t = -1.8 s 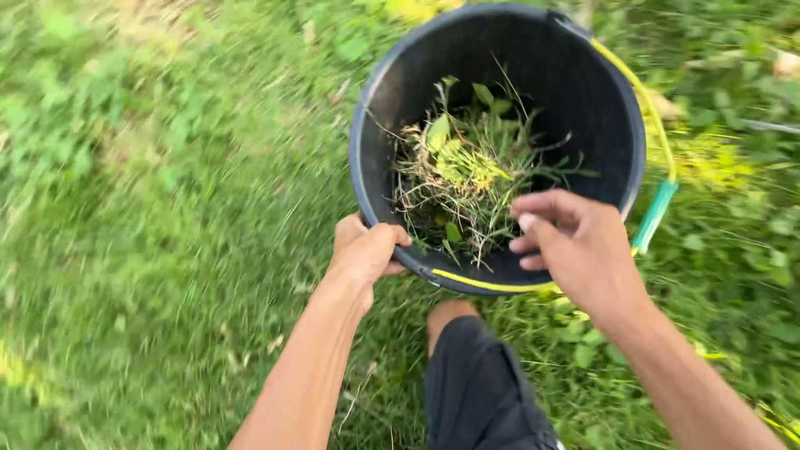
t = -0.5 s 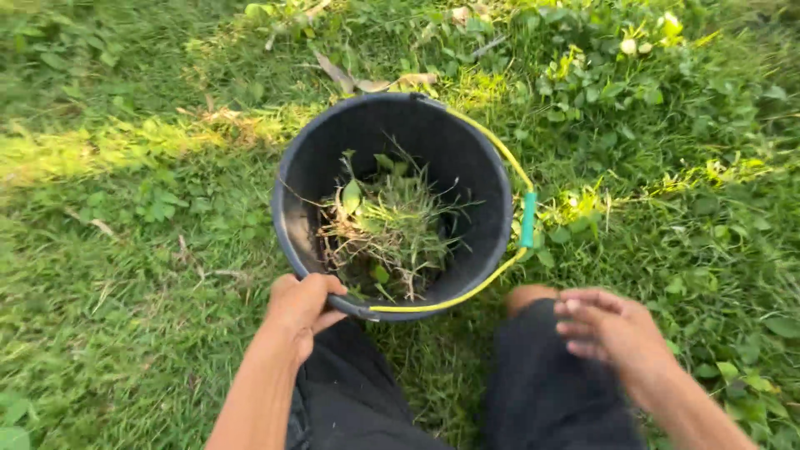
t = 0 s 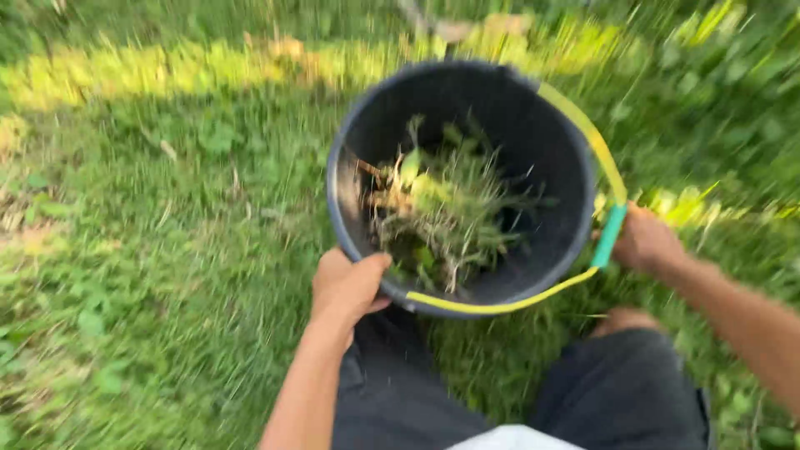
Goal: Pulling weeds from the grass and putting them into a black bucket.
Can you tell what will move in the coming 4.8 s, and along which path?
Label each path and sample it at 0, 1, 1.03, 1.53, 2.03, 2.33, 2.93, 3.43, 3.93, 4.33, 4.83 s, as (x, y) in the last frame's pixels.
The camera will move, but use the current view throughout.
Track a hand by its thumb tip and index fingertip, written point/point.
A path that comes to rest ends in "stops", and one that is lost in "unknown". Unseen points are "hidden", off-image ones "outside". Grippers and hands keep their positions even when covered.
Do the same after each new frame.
small broad-leaved weed: hidden hidden hidden hidden hidden hidden (752, 364) (685, 240) (519, 220) (499, 196) hidden
left hand: (381, 263)/(375, 272) (392, 274)/(387, 274) (392, 274)/(387, 273) (391, 279)/(377, 260) (387, 275)/(350, 255) (402, 236)/(373, 202) (534, 263)/(525, 240) (537, 248)/(542, 246) (520, 178)/(530, 186) (494, 198)/(485, 192) (521, 253)/(504, 234)
right hand: (595, 250)/(606, 230) (636, 230)/(633, 245) (633, 227)/(630, 240) (585, 220)/(582, 233) (633, 218)/(623, 216) (654, 226)/(650, 229) (766, 285)/(737, 287) (679, 178)/(631, 167) (514, 162)/(492, 156) (493, 174)/(486, 169) (658, 201)/(649, 187)

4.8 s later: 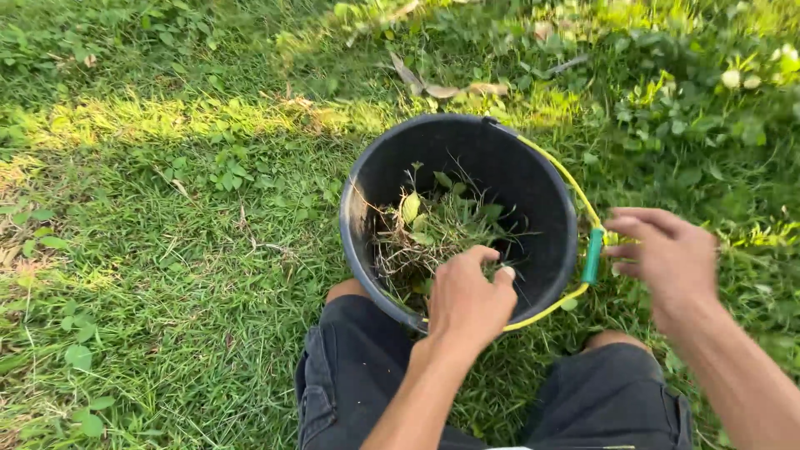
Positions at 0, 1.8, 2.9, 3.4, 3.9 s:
large leafy weed with roots: hidden (628, 262) (669, 253) (547, 230) (531, 240)
left hand: (508, 271)/(492, 256) (528, 286)/(514, 274) (603, 274)/(585, 251) (511, 232)/(514, 224) (486, 234)/(490, 230)
right hand: (621, 225)/(612, 214) (679, 293)/(681, 284) (632, 243)/(606, 242) (520, 259)/(513, 257) (524, 279)/(517, 272)

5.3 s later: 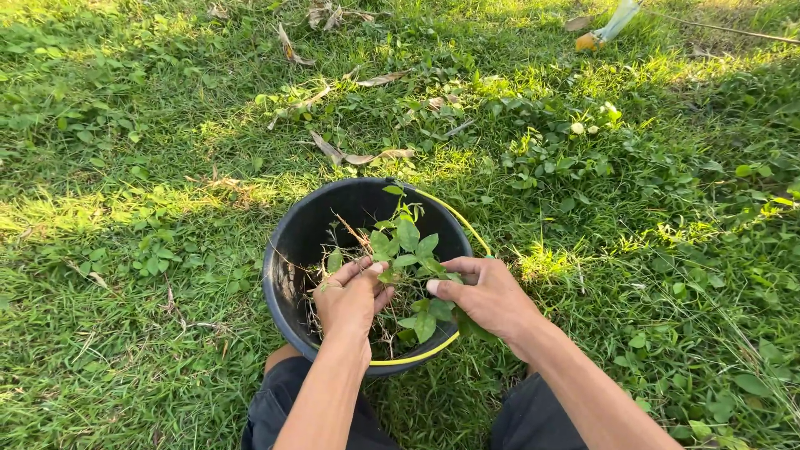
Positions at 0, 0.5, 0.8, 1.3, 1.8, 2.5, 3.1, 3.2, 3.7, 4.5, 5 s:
large leafy weed with roots: (410, 265) (397, 270) (390, 271) (392, 271) (399, 282) (410, 285) (435, 255) stops
left hand: (380, 265)/(375, 260) (365, 280)/(369, 274) (357, 278)/(352, 271) (364, 296)/(350, 275) (375, 301)/(354, 280) (397, 304)/(377, 276) (393, 300)/(388, 291) (395, 300)/(389, 294) (451, 307)/(416, 299) (464, 309)/(429, 302) (466, 306)/(434, 302)
right hand: (431, 287)/(438, 269) (423, 291)/(424, 280) (416, 295)/(416, 282) (415, 302)/(412, 288) (415, 300)/(412, 291) (420, 284)/(413, 286) (508, 264)/(502, 281) (504, 264)/(500, 278) (532, 282)/(537, 272) (550, 281)/(546, 288) (547, 272)/(538, 276)

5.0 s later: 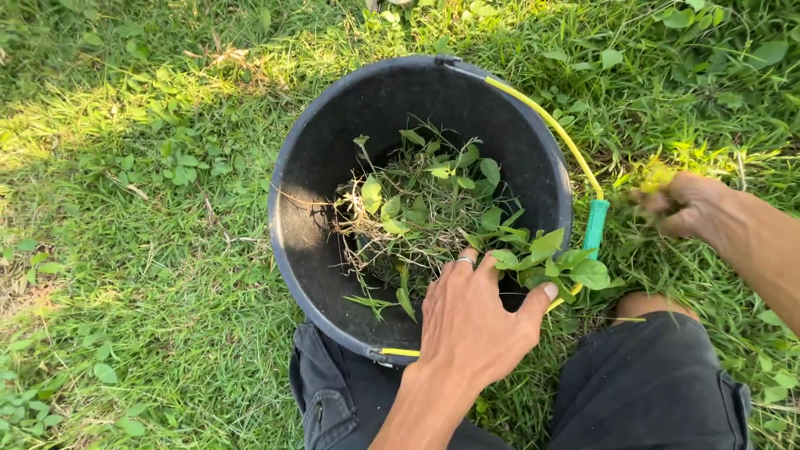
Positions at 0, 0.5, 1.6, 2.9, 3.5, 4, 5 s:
grass clump with brown roots: (652, 190) (678, 169) (724, 211) (464, 212) (420, 184) (406, 173) (408, 219)
left hand: (550, 288)/(498, 261) (539, 290)/(490, 260) (523, 279)/(484, 253) (461, 226)/(512, 216) (421, 196)/(449, 214) (406, 180)/(431, 204) (392, 233)/(373, 208)
right hand: (655, 186)/(640, 191) (667, 190)/(665, 185) (721, 221)/(721, 222) (484, 237)/(474, 281) (436, 226)/(443, 253) (423, 200)/(420, 212) (424, 231)/(414, 193)

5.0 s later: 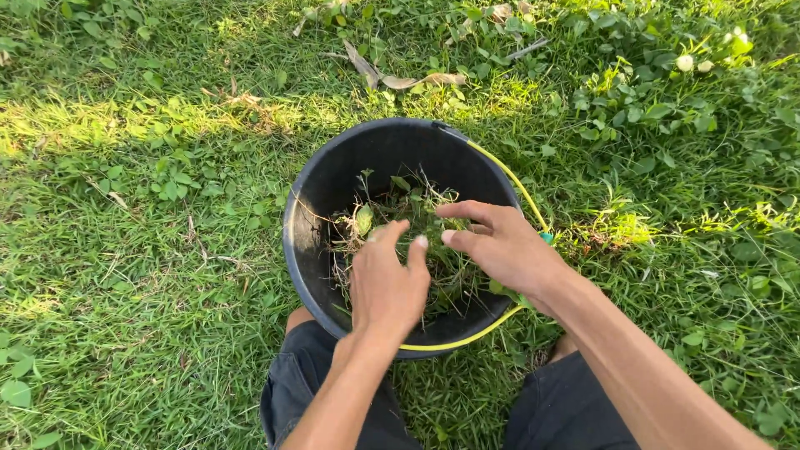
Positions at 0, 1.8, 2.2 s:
left hand: (418, 241)/(401, 224) (476, 309)/(452, 305) (302, 297)/(232, 289)

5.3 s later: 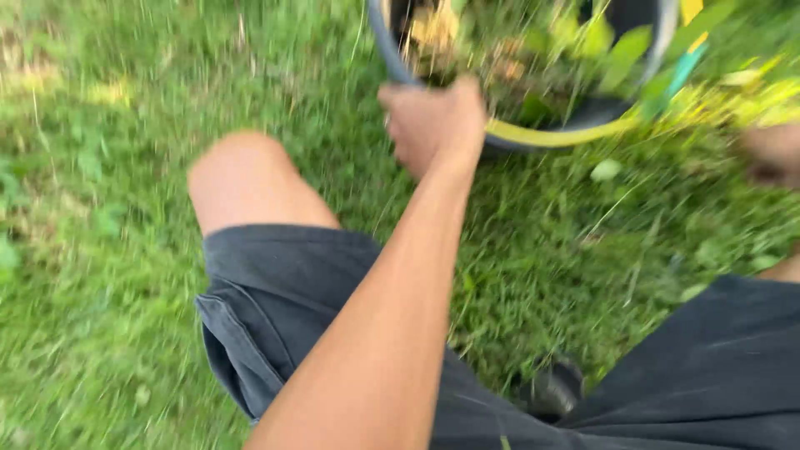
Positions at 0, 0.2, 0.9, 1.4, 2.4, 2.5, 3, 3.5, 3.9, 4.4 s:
black bucket with yellow handle: (522, 63) (556, 12) (554, 38) (552, 18) (570, 3) (562, 8) outside outside outside (537, 11)
small tuft of grass: hidden (769, 90) outside hidden hidden hidden hidden hidden hidden hidden
left hand: (461, 92)/(401, 92) (487, 108)/(417, 96) (466, 120)/(415, 114) (454, 121)/(419, 112) (449, 115)/(419, 105) (447, 118)/(417, 107) (451, 110)/(422, 101) (452, 110)/(422, 99) (449, 116)/(415, 104) (444, 109)/(406, 103)

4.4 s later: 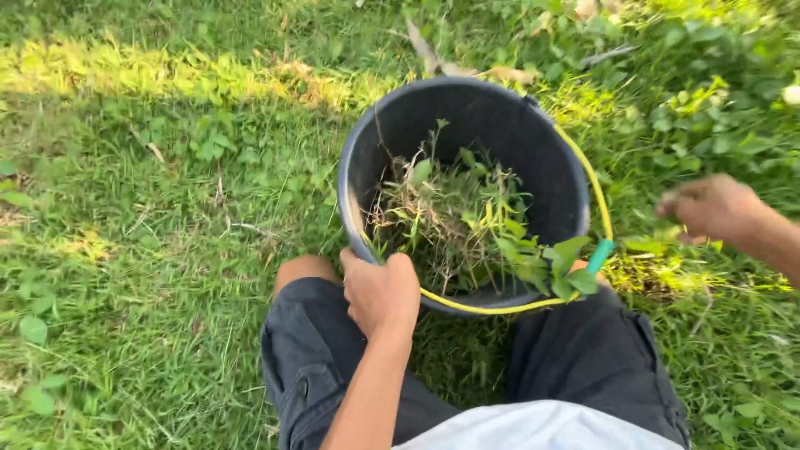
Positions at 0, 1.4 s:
small light-green weed sprig: (662, 235) (485, 200)
left hand: (394, 258)/(361, 248) (404, 234)/(334, 172)
right hand: (678, 198)/(661, 209) (516, 210)/(495, 154)

